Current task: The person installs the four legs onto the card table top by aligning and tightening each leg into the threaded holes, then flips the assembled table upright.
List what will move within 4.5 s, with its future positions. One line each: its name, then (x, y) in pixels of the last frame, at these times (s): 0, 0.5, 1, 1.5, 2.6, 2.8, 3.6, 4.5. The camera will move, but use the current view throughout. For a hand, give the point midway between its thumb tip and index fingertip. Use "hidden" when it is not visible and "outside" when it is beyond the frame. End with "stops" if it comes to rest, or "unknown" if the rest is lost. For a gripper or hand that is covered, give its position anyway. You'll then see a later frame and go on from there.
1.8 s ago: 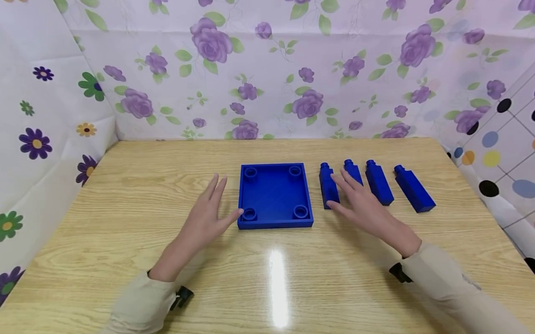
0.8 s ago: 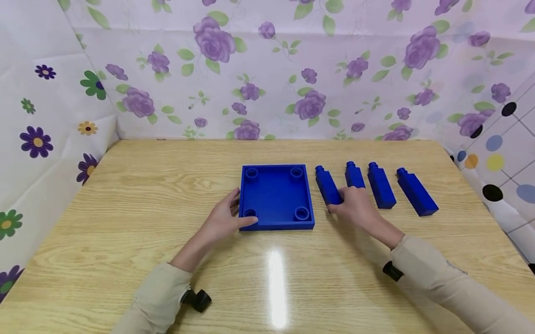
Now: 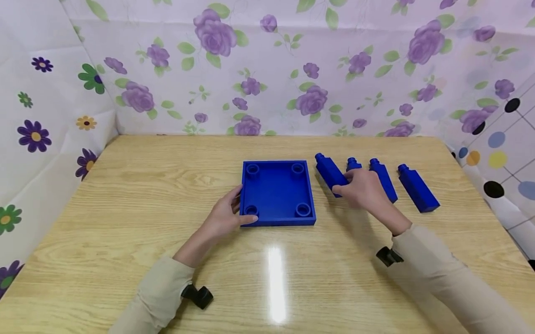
blue table leg: (332, 174) (318, 154) (300, 144) (281, 136) (251, 152) (251, 155) stops
right hand: (334, 182) (323, 161) (308, 140) (284, 123) (240, 140) (239, 143) (248, 142) (246, 148)

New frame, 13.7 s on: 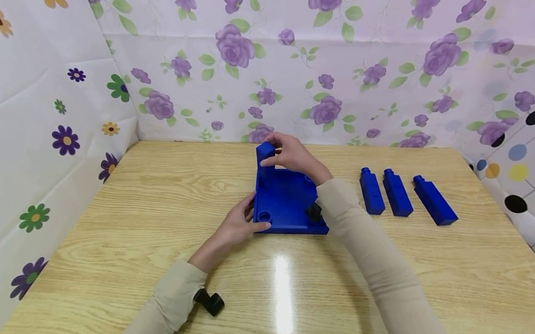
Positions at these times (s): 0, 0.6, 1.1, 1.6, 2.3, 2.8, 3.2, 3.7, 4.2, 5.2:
right hand: (259, 154) (259, 155) (260, 151) (261, 151) (260, 153) (258, 156) (260, 158) (260, 157) (260, 156) (337, 171)

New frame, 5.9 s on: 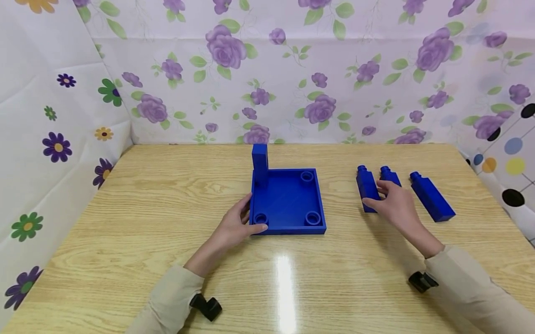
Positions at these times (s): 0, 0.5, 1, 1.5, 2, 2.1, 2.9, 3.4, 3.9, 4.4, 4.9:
blue table leg: (368, 189) (366, 188) (363, 188) (356, 184) (346, 172) (347, 169) (317, 158) (304, 158) (300, 164) stops
right hand: (364, 190) (364, 196) (364, 196) (361, 187) (358, 164) (358, 158) (321, 137) (305, 139) (300, 147) (304, 149) (304, 155)

